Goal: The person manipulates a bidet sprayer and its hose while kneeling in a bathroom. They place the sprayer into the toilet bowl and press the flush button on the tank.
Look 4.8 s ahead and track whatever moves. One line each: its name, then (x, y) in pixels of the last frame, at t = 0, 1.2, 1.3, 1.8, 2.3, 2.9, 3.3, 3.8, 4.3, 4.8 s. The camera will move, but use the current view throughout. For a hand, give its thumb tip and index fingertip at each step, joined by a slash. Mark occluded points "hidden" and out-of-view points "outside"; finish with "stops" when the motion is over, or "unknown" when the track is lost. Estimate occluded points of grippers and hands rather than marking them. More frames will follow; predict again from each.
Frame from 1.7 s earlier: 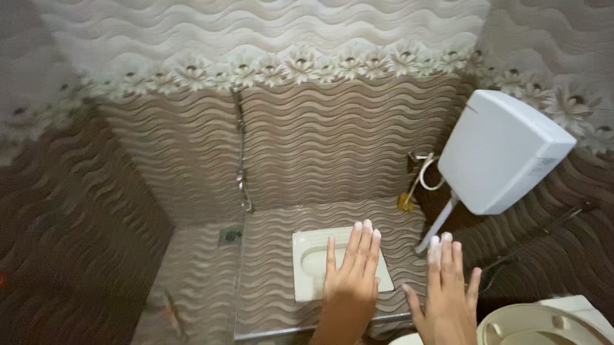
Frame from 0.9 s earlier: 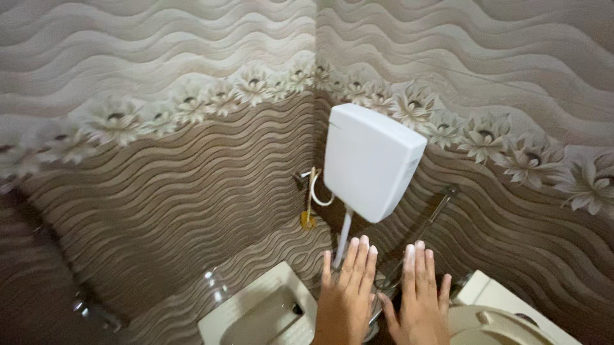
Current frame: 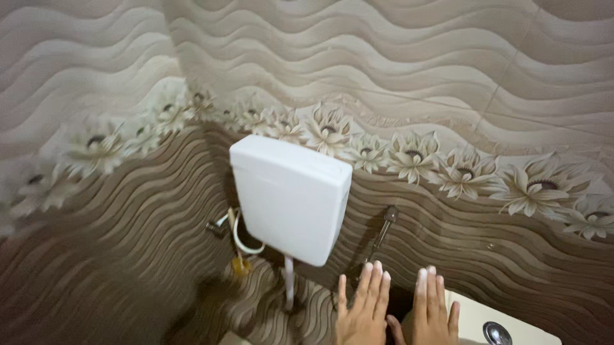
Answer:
chrome bidet sprayer with hose: (386, 226) (386, 226) (386, 226) (411, 222) (420, 245) outside outside outside (486, 333) (463, 312)
left hand: (388, 314)/(383, 273) (388, 255)/(387, 230) (386, 261)/(388, 234) (399, 257)/(402, 238) (405, 264)/(410, 235) outside outside outside outside (445, 338)/outside
right hand: (389, 316)/(424, 271) (394, 260)/(414, 244) (397, 249)/(415, 234) (410, 246)/(414, 245) (420, 268)/(425, 272) outside outside outside outside/(452, 334) (456, 330)/(442, 318)

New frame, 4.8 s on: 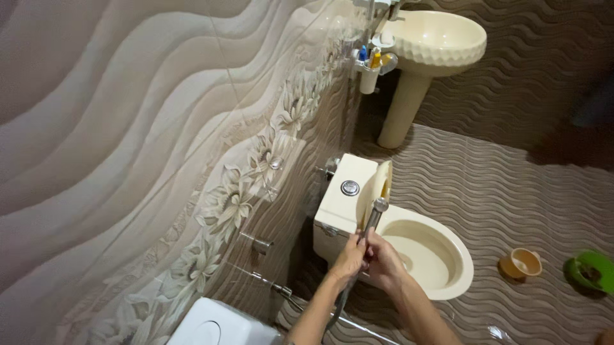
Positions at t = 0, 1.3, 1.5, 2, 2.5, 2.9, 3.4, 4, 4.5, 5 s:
chrome bidet sprayer with hose: (373, 220) (362, 231) (357, 235) (346, 234) (347, 226) (347, 222) (341, 231) (350, 229) (360, 232) (366, 236)
left hand: (364, 238)/(368, 244) (356, 255)/(354, 261) (349, 263)/(351, 276) (338, 262)/(338, 268) (340, 254)/(341, 262) (340, 252)/(341, 256) (334, 259)/(334, 264) (340, 257)/(341, 262) (349, 257)/(347, 265) (353, 263)/(351, 268)
right hand: (371, 229)/(360, 236) (366, 237)/(349, 243) (357, 242)/(341, 252) (347, 244)/(335, 251) (347, 237)/(338, 240) (347, 234)/(338, 236) (341, 240)/(332, 246) (349, 239)/(339, 243) (358, 242)/(349, 244) (364, 247)/(354, 250)

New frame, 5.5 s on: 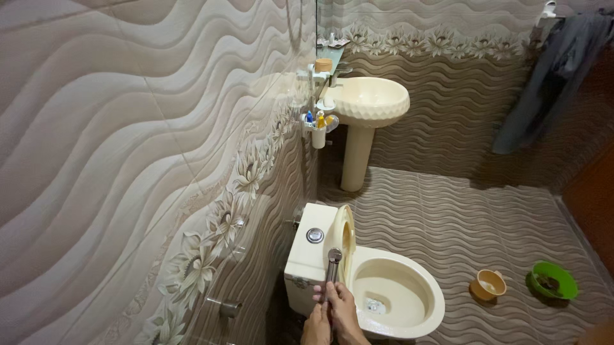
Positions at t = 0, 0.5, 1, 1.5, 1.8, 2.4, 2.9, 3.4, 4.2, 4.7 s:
chrome bidet sprayer with hose: (332, 272) (332, 261) (338, 254) (340, 255) (335, 262) (330, 270) (332, 273) (331, 276) (327, 265) (332, 254)
left hand: (324, 300)/(324, 308) (326, 290)/(326, 293) (331, 282)/(333, 284) (334, 283)/(335, 284) (328, 291)/(328, 296) (323, 299)/(323, 306) (326, 301)/(324, 306) (327, 296)/(328, 306) (322, 288)/(322, 294) (330, 278)/(331, 288)
right hand: (330, 283)/(322, 287) (331, 273)/(323, 276) (337, 265)/(329, 268) (339, 266)/(329, 269) (335, 273)/(325, 276) (328, 279)/(318, 284) (333, 282)/(321, 285) (328, 286)/(321, 290) (323, 276)/(317, 279) (331, 263)/(324, 266)

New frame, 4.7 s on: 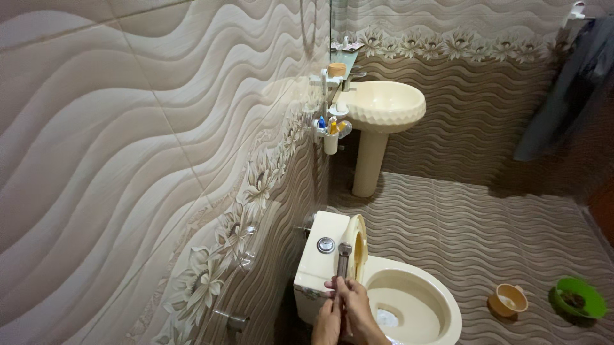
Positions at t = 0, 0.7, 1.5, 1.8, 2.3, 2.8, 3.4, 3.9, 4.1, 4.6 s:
chrome bidet sprayer with hose: (342, 267) (354, 255) (358, 252) (359, 250) (348, 255) (343, 266) (345, 293) (346, 297) (345, 297) (349, 304)
left hand: (339, 293)/(340, 303) (351, 291)/(359, 308) (351, 283)/(361, 286) (358, 287)/(362, 302) (343, 295)/(339, 276) (340, 305)/(347, 320) (345, 336)/(350, 343) (340, 339)/outside (341, 342)/outside outside
right hand: (340, 278)/(333, 281) (354, 260)/(344, 266) (357, 262)/(348, 269) (356, 258)/(348, 262) (347, 263)/(339, 268) (338, 275)/(331, 282) (340, 304)/(332, 313) (344, 307)/(335, 313) (344, 307)/(334, 314) (346, 312)/(336, 317)

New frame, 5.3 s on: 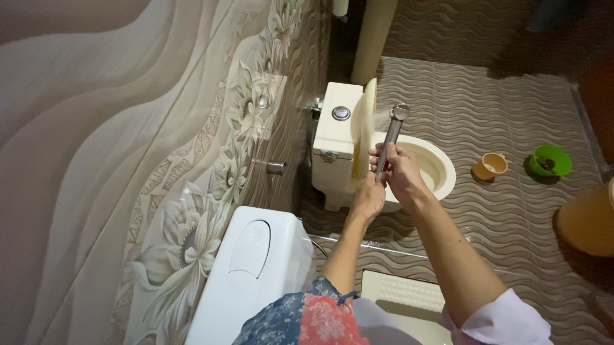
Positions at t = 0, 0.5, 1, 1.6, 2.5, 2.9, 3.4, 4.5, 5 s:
chrome bidet sprayer with hose: (391, 136) (396, 131) (393, 131) (385, 143) (405, 164) (412, 170) (417, 172) (441, 157) (448, 156)
left hand: (381, 175)/(378, 181) (384, 169)/(382, 174) (382, 167)/(382, 175) (374, 179)/(372, 186) (391, 194)/(388, 202) (396, 196)/(395, 209) (402, 197)/(398, 214) (422, 182)/(424, 192) (427, 180)/(430, 187)
right hand: (391, 142)/(376, 148) (396, 137)/(380, 142) (393, 136)/(379, 142) (384, 150)/(372, 155) (401, 171)/(392, 174) (406, 177)/(397, 180) (412, 179)/(403, 182) (437, 163)/(428, 165) (442, 163)/(434, 164)

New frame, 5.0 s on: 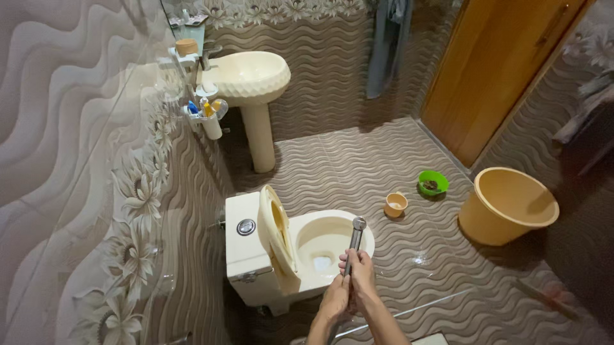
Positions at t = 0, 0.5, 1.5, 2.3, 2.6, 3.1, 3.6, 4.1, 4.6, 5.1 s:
chrome bidet sprayer with hose: (354, 241) (355, 238) (370, 257) (363, 252) (353, 248) (337, 241) (332, 241) (328, 241) (327, 246) (333, 252)
left hand: (346, 274)/(352, 276) (349, 271)/(354, 277) (365, 298)/(367, 301) (362, 293)/(360, 290) (353, 286)/(349, 282) (339, 281)/(336, 277) (335, 278)/(331, 274) (332, 278)/(330, 282) (332, 284)/(330, 286) (337, 289)/(335, 287)
right hand: (351, 250)/(346, 252) (353, 247)/(346, 248) (369, 265)/(361, 266) (364, 258)/(354, 259) (353, 254)/(343, 256) (338, 248)/(328, 251) (333, 249)/(323, 252) (330, 248)/(320, 252) (328, 253)/(318, 257) (333, 258)/(324, 263)

